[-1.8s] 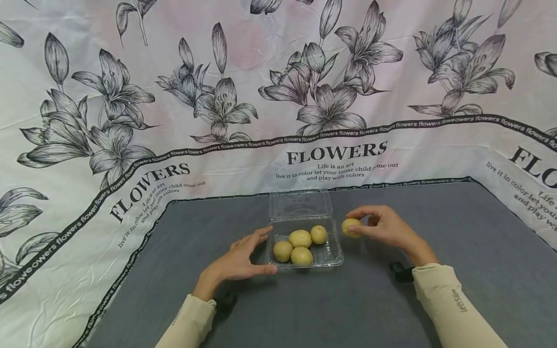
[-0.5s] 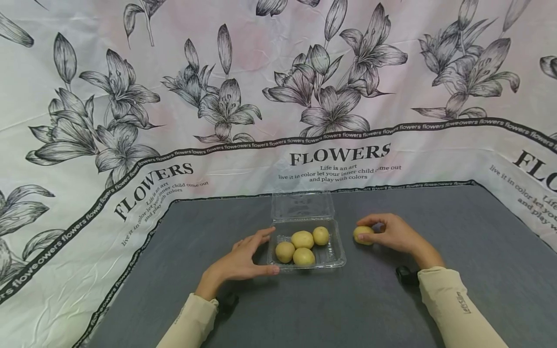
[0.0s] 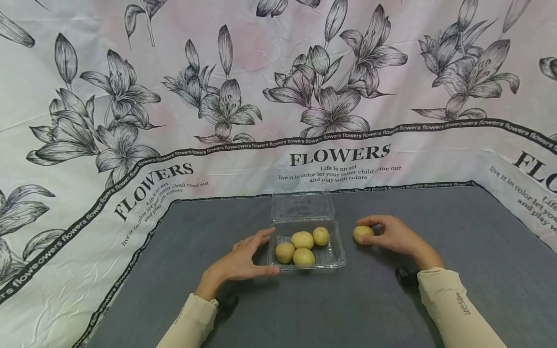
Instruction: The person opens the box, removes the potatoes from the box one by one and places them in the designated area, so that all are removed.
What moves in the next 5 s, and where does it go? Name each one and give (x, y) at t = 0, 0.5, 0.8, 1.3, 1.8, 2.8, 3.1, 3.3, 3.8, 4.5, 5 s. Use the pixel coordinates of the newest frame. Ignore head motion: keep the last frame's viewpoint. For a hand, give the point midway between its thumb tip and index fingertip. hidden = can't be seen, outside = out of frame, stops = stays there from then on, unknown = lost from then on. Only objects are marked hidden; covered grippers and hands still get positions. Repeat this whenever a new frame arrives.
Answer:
right hand: (361, 230) (360, 231) (360, 228) (356, 216) (349, 216) (330, 232) (327, 235) (325, 236) (324, 237) stops

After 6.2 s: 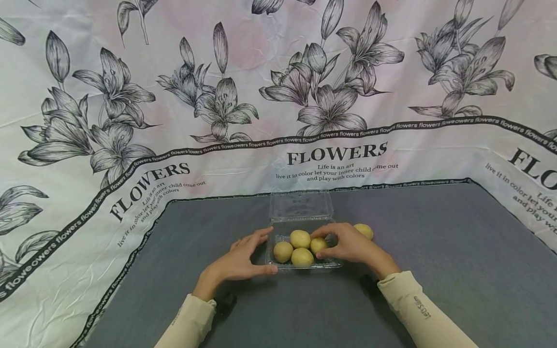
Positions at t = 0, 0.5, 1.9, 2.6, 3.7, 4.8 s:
yellow potato: (319, 246) (319, 246) (322, 237) (328, 228) (339, 222) (350, 217)
right hand: (318, 246) (317, 246) (321, 236) (328, 229) (339, 221) (349, 217)

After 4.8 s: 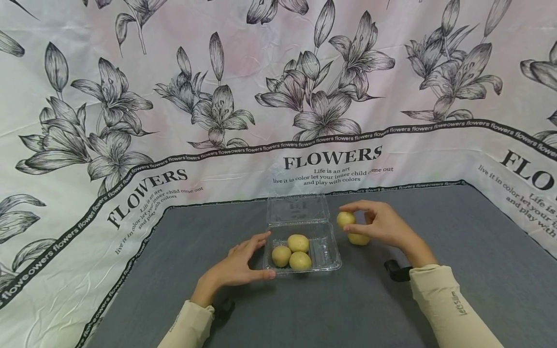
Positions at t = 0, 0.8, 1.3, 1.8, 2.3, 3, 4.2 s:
yellow potato: (346, 219) (356, 216) (361, 215) (367, 215) (371, 220) (377, 223) (379, 234)
right hand: (345, 220) (355, 215) (360, 214) (365, 215) (370, 218) (376, 220) (376, 231)

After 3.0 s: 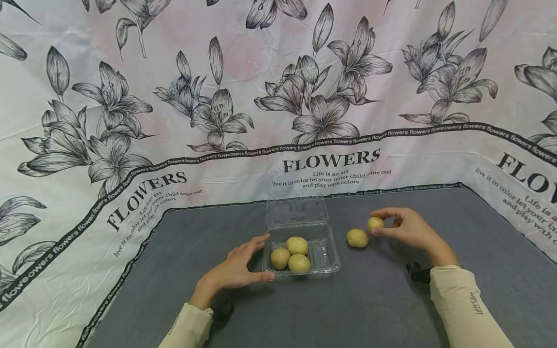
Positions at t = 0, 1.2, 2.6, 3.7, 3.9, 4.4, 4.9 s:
yellow potato: (375, 225) (378, 236) stops
right hand: (374, 222) (374, 233) (375, 232) (364, 226) (357, 225) (345, 227) (329, 235)

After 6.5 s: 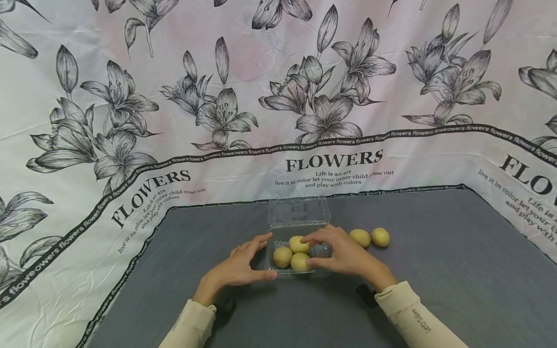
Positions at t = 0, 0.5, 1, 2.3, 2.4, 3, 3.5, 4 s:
right hand: (308, 251) (305, 253) (304, 254) (300, 240) stops

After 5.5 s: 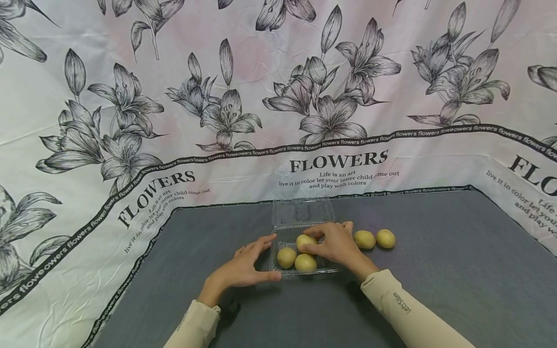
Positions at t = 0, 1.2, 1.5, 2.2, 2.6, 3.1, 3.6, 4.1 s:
yellow potato: (306, 243) (311, 242) (313, 241) (320, 236) (328, 234) (339, 235) (348, 237) (361, 234)
right hand: (306, 239) (311, 237) (312, 236) (320, 234) (328, 231) (338, 231) (348, 233) (361, 230)

